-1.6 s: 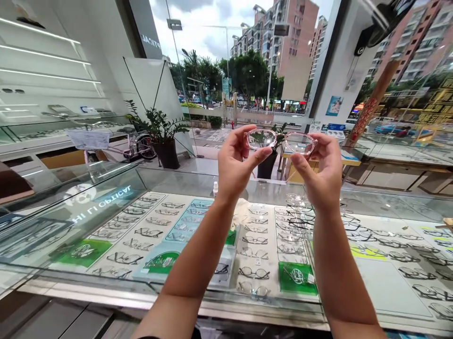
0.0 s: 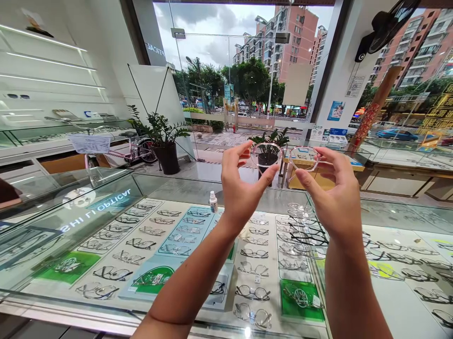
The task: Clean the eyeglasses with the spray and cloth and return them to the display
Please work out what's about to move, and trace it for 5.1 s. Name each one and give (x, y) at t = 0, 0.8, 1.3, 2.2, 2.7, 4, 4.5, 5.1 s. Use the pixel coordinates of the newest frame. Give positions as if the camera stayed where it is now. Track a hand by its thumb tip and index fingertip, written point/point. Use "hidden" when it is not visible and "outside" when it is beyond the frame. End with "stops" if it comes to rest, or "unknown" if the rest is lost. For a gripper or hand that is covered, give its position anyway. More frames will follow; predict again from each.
clear pink-framed eyeglasses: (285, 156) (283, 157) (282, 158) (282, 158) (283, 160) (285, 176) (286, 162) (263, 171)
left hand: (277, 168)/(256, 145) (276, 167)/(258, 151) (276, 167)/(257, 151) (276, 167)/(256, 144) (274, 168)/(258, 145) (282, 188)/(279, 156) (274, 167)/(269, 169) (266, 172)/(262, 176)
right hand: (299, 172)/(314, 150) (297, 171)/(310, 152) (296, 171)/(308, 152) (319, 157)/(309, 151) (315, 159)/(308, 152) (291, 183)/(289, 185) (291, 169)/(289, 170) (267, 191)/(268, 204)

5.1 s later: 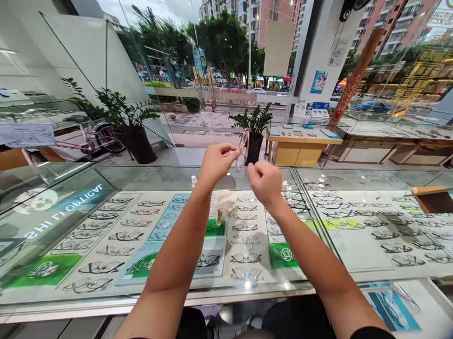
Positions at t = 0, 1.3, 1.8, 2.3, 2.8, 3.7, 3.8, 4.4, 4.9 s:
clear pink-framed eyeglasses: (242, 151) (285, 174) (284, 175) hidden hidden hidden hidden hidden hidden
thin metal-framed eyeglasses: hidden hidden hidden hidden (289, 173) (251, 189) (249, 190) (252, 196) (255, 188)
left hand: (246, 152)/(242, 156) (286, 171)/(286, 172) (286, 174)/(285, 174) (286, 180)/(287, 179) (290, 169)/(289, 170) (243, 191)/(241, 190) (246, 195)/(244, 194) (250, 199)/(248, 200) (244, 193)/(241, 195)

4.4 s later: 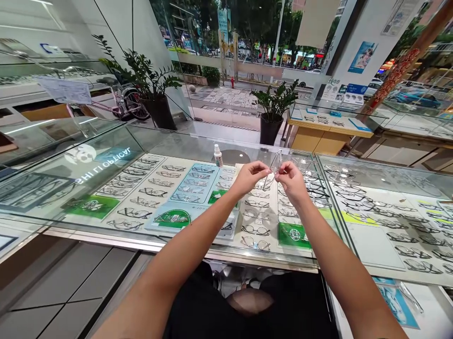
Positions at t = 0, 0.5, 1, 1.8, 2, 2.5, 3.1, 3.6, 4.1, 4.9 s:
thin metal-framed eyeglasses: (275, 169) (278, 162) (275, 158) (272, 161) (273, 159) (274, 158) (278, 160) (281, 159) (291, 161) (290, 160)
small spray bottle: (218, 156) (218, 156) (218, 156) (218, 156) (218, 156) (218, 156) (218, 156) (218, 156) (218, 153) (246, 167)
left hand: (273, 171)/(269, 173) (267, 164)/(263, 167) (259, 157)/(254, 160) (266, 165)/(265, 166) (268, 167)/(266, 169) (266, 164)/(261, 167) (271, 170)/(267, 171) (271, 171)/(268, 174) (224, 152)/(212, 142) (245, 149)/(249, 172)
right hand: (276, 177)/(283, 169) (284, 174)/(293, 170) (287, 170)/(296, 170) (271, 177)/(270, 170) (275, 174)/(275, 159) (278, 172)/(280, 156) (268, 176)/(268, 167) (270, 174)/(268, 172) (275, 172)/(273, 171) (274, 170)/(273, 171)

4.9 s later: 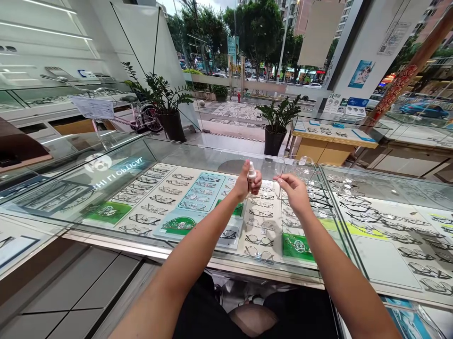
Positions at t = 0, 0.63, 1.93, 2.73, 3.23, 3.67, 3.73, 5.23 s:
thin metal-framed eyeglasses: (292, 169) (273, 176) (284, 173) (283, 172) (286, 172) (284, 173) (284, 172) (273, 175)
small spray bottle: (251, 176) (256, 180) (226, 161) (220, 165) stops
cream cleaning cloth: (248, 187) (248, 187) (248, 187) (248, 187) (249, 185) (251, 178) (251, 176) (261, 177)
left hand: (250, 160)/(253, 181) (264, 169)/(257, 189) (233, 162)/(231, 162) (220, 168)/(208, 160) (252, 200)/(254, 191) (246, 170)/(248, 175) (246, 167)/(249, 173) (248, 188)/(262, 172)
right hand: (277, 179)/(277, 180) (270, 186)/(270, 188) (283, 176)/(281, 178) (283, 176)/(281, 178) (284, 176)/(284, 178) (283, 176)/(282, 177) (283, 177)/(282, 178) (275, 184)/(274, 187)

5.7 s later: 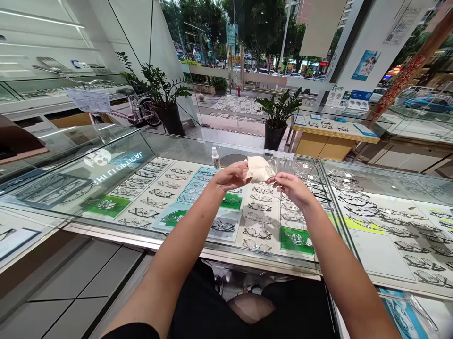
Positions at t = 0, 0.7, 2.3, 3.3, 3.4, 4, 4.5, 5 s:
thin metal-framed eyeglasses: (270, 169) (266, 179) (272, 183) (268, 179) (267, 180) (263, 180) stops
cream cleaning cloth: (259, 169) (264, 167) (270, 166) (270, 168) stops
left hand: (246, 180)/(262, 165) (269, 174)/(267, 166) (274, 175)/(270, 167) unknown

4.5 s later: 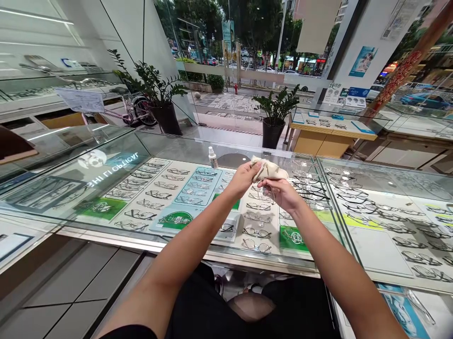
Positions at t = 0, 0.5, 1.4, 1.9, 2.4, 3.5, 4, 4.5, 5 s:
thin metal-framed eyeglasses: (262, 178) (262, 178) (263, 177) (268, 164) (250, 180) (249, 179) (271, 172) (278, 163) (273, 153)
cream cleaning cloth: (268, 169) (269, 169) (270, 171) (256, 165) (257, 203) (268, 200) (267, 183) (263, 168) (264, 172)
left hand: (264, 163)/(265, 170) (265, 167)/(266, 171) (265, 163)/(264, 173) (249, 153)/(254, 161) (259, 189)/(250, 195) (266, 197)/(259, 194) (266, 173)/(265, 179) (258, 160)/(264, 166) (265, 167)/(268, 176)
right hand: (265, 180)/(262, 182) (266, 180)/(263, 182) (265, 179)/(263, 182) (276, 175)/(275, 179) (276, 190)/(277, 196) (276, 192)/(276, 196) (284, 182)/(283, 186) (281, 157)/(279, 158) (273, 161)/(269, 160)

